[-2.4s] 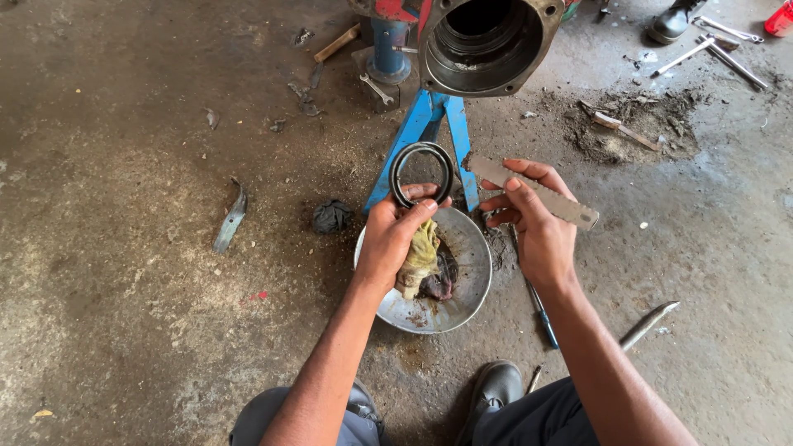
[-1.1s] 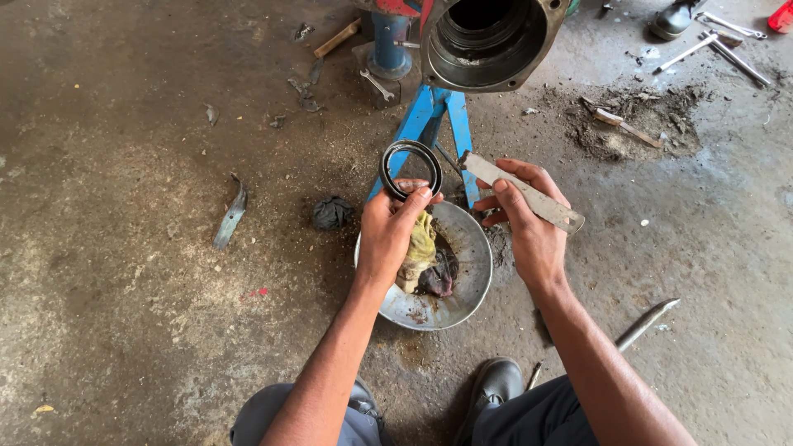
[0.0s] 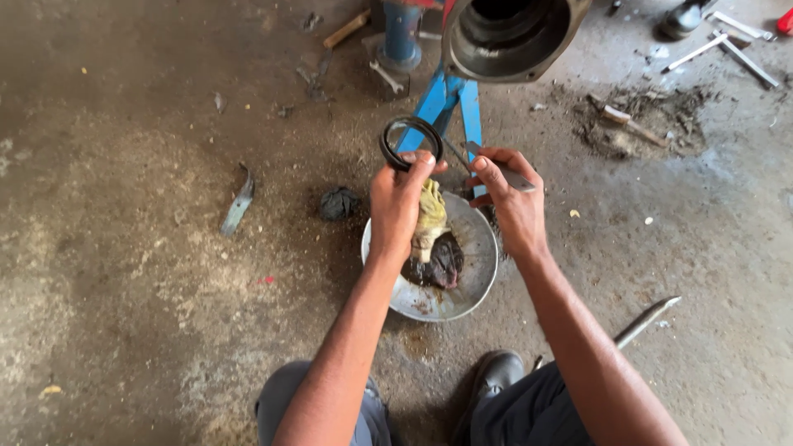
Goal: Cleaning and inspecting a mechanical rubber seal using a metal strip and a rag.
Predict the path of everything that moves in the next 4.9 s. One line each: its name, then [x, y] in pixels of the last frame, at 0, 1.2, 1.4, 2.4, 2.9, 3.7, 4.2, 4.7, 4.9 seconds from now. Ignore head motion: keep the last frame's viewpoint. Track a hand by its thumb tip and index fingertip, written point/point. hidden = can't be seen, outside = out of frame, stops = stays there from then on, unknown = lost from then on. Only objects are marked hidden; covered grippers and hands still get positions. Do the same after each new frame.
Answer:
black rubber seal ring: [411, 144] [434, 183] [438, 190] [444, 187] [443, 184] [444, 185] [444, 186] [448, 189] [450, 192]
flat serrated metal strip: [502, 168] hidden hidden [446, 313] [447, 313] [454, 316] [466, 317] stops
dirty yellow rag: [429, 219] [447, 238] [450, 243] [454, 241] [454, 239] [455, 242] [456, 241] [458, 245] [460, 248]
left hand: [427, 159]/[430, 158] [446, 192]/[451, 197] [449, 198]/[453, 203] [455, 196]/[460, 200] [455, 191]/[460, 195] [456, 192]/[462, 197] [457, 192]/[463, 197] [460, 196]/[466, 201] [462, 200]/[467, 204]
right hand: [482, 161]/[482, 155] [439, 285]/[438, 279] [437, 293]/[438, 288] [447, 325]/[447, 309] [449, 330]/[449, 315] [458, 335]/[456, 321] [479, 313]/[471, 311] [466, 330]/[470, 331] [472, 325]/[472, 327]

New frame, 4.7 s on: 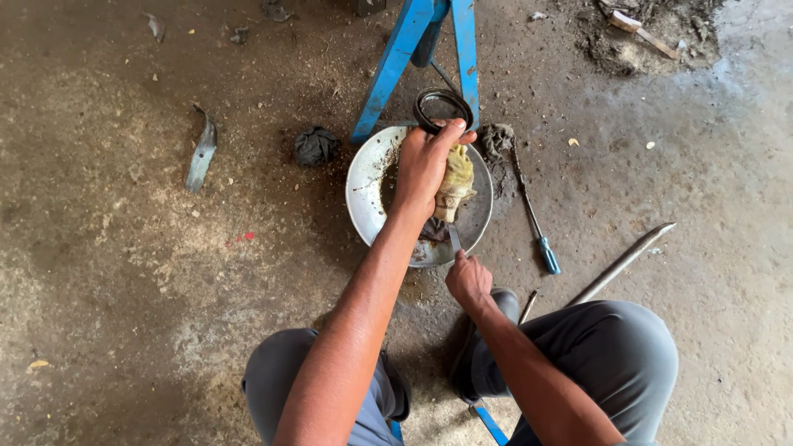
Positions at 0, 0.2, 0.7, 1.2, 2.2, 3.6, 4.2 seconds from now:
black rubber seal ring: [442, 113] [445, 116] [455, 101] [469, 97] [457, 100] [466, 147] [484, 150]
flat serrated metal strip: [456, 243] [456, 239] [495, 196] [585, 99] [586, 106] [563, 101] [583, 102]
dirty yellow rag: [455, 181] [457, 185] [456, 191] [456, 199] [447, 189] [438, 213] [450, 219]
left hand: [458, 122]/[463, 127] [460, 127]/[465, 130] [467, 121]/[475, 120] [468, 133]/[468, 116] [445, 125]/[447, 112] [456, 159]/[452, 149] [481, 155]/[470, 150]
right hand: [458, 259]/[462, 258] [464, 253]/[464, 253] [495, 171]/[492, 176] [638, 93]/[632, 99] [632, 130]/[645, 121] [527, 118]/[518, 110] [555, 97]/[559, 99]

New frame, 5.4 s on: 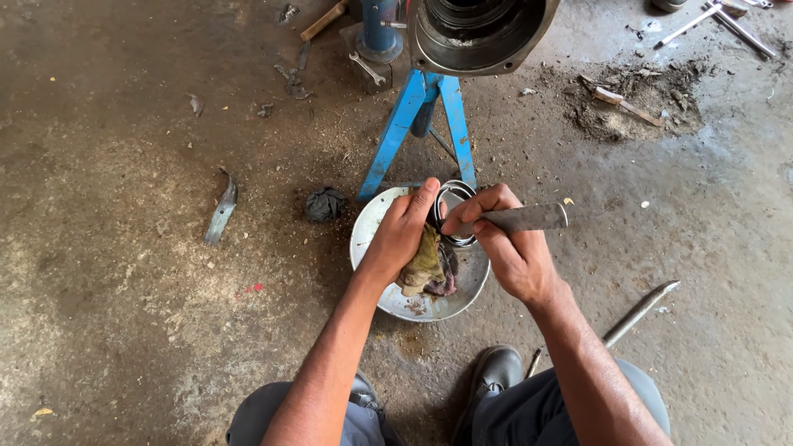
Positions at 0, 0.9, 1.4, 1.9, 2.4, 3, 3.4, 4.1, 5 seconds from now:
black rubber seal ring: [456, 213] [435, 175] [450, 168] [450, 170] [447, 169] [454, 181] [455, 185] [460, 200] [454, 189]
flat serrated metal strip: [514, 219] [551, 186] [532, 189] [522, 191] [528, 190] [531, 188] [525, 187] [508, 204] [542, 168]
dirty yellow rag: [423, 260] [418, 243] [431, 243] [435, 243] [436, 243] [447, 259] [446, 259] [440, 269] [431, 257]
left hand: [428, 181]/[441, 218] [403, 176]/[421, 190] [430, 197]/[434, 195] [433, 197]/[430, 188] [432, 195]/[432, 189] [444, 209]/[438, 201] [442, 212]/[439, 204] [451, 219]/[447, 219] [435, 203]/[441, 191]
right hand: [482, 224]/[473, 217] [537, 174]/[532, 173] [513, 180]/[507, 180] [497, 184]/[502, 184] [495, 184]/[503, 175] [504, 180]/[502, 173] [503, 179]/[498, 165] [476, 199]/[473, 189] [538, 161]/[511, 162]

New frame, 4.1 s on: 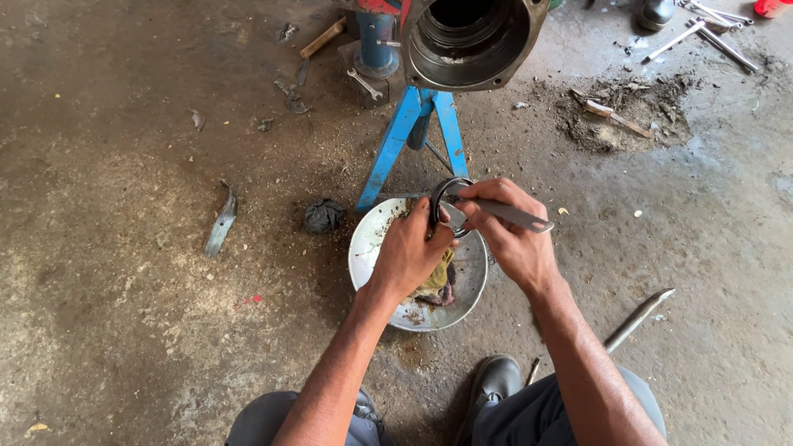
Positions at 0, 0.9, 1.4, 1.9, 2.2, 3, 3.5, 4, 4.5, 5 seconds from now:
black rubber seal ring: [454, 208] [447, 197] [445, 193] [447, 200] [446, 204] [467, 231] [471, 231] [465, 215] stops
flat serrated metal strip: [499, 211] [531, 176] [533, 177] [533, 189] [532, 191] [528, 183] [519, 180] [540, 173] stops
dirty yellow rag: [435, 275] [426, 264] [422, 259] [420, 260] [419, 260] [422, 272] [424, 272] [427, 266] [434, 262] [437, 265]
left hand: [445, 226]/[441, 227] [429, 211]/[435, 199] [419, 203]/[433, 192] [418, 201]/[431, 178] [417, 201]/[431, 176] [436, 215]/[452, 195] [445, 216]/[465, 203] [444, 211]/[457, 186] [441, 212]/[444, 182] [451, 219]/[447, 188]
right hand: [468, 206]/[465, 196] [526, 169]/[502, 170] [529, 169]/[501, 174] [506, 183]/[495, 171] [502, 187]/[494, 173] [510, 185]/[499, 186] [510, 177]/[499, 186] [527, 171]/[516, 179] [526, 173]/[515, 185] [522, 175]/[512, 184]

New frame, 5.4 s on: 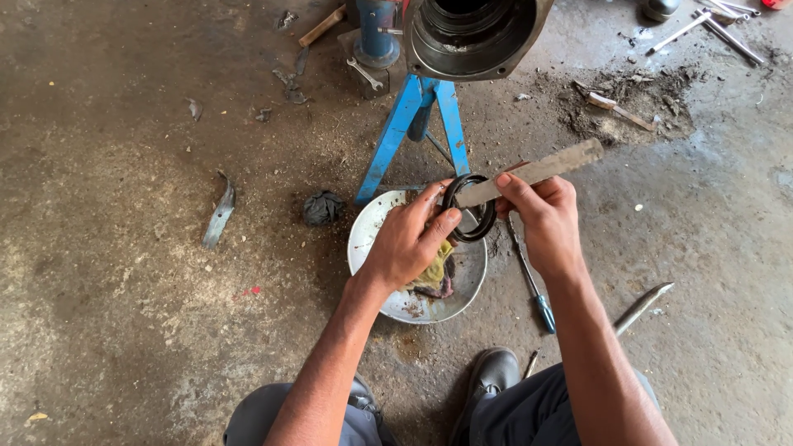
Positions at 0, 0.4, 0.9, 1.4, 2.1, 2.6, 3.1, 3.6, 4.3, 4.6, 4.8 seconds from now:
black rubber seal ring: [468, 207] [467, 189] [453, 185] [451, 187] [451, 215] [465, 212] [465, 209] [472, 206] [473, 192] [474, 188] [476, 186]
flat serrated metal strip: [529, 173] [543, 168] [555, 167] [536, 175] [517, 181] [510, 184] [507, 183] [514, 180] [523, 182] [527, 183] [531, 184]
dirty yellow rag: [432, 266] [426, 259] [421, 250] [423, 250] [422, 254] [422, 257] [423, 255] [426, 260] [431, 261] [436, 260] [438, 259]
left hand: [455, 213]/[454, 181] [442, 198]/[452, 183] [426, 187]/[435, 161] [425, 187]/[436, 165] [439, 194]/[452, 179] [434, 197]/[454, 174] [435, 193]/[450, 180] [441, 197]/[455, 186] [442, 195]/[456, 195] stops
right hand: [508, 176]/[500, 182] [535, 165]/[526, 173] [553, 163]/[544, 174] [510, 176]/[501, 186] [496, 184]/[490, 194] [493, 184]/[494, 200] [495, 181]/[493, 195] [505, 179]/[504, 197] [515, 177]/[499, 185] [519, 177]/[505, 182] [523, 179]/[506, 179]

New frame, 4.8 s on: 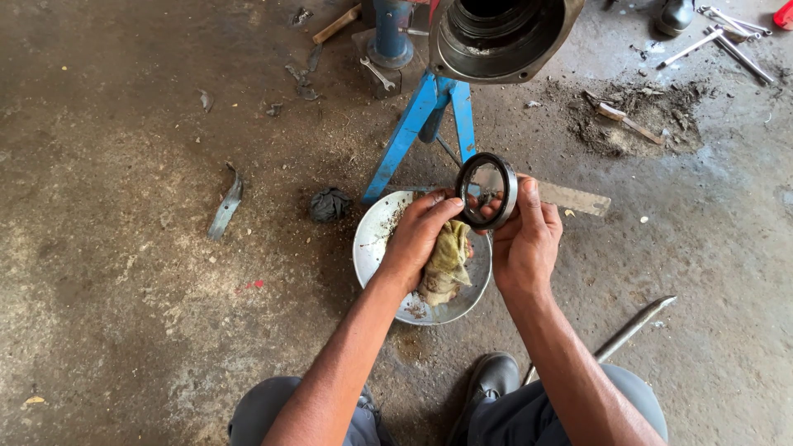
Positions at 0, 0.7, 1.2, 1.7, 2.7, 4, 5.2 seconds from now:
black rubber seal ring: [487, 191] [457, 181] [441, 182] [446, 189] [458, 198] [497, 221] [458, 190]
flat serrated metal strip: [541, 192] [519, 188] [539, 192] [534, 194] [488, 198] [576, 177] [549, 183]
dirty yellow rag: [446, 261] [434, 256] [425, 254] [425, 256] [424, 254] [447, 285] [441, 265]
left hand: [459, 200]/[471, 204] [444, 198]/[460, 205] [432, 191]/[455, 194] [432, 195]/[446, 195] [436, 188]/[451, 184] [457, 199]/[502, 232] [429, 196]/[471, 182]
right hand: [534, 186]/[517, 185] [530, 190]/[515, 171] [520, 190]/[506, 177] [508, 193]/[493, 181] [492, 199]/[480, 203] [575, 174]/[554, 176] [545, 178]/[531, 184]

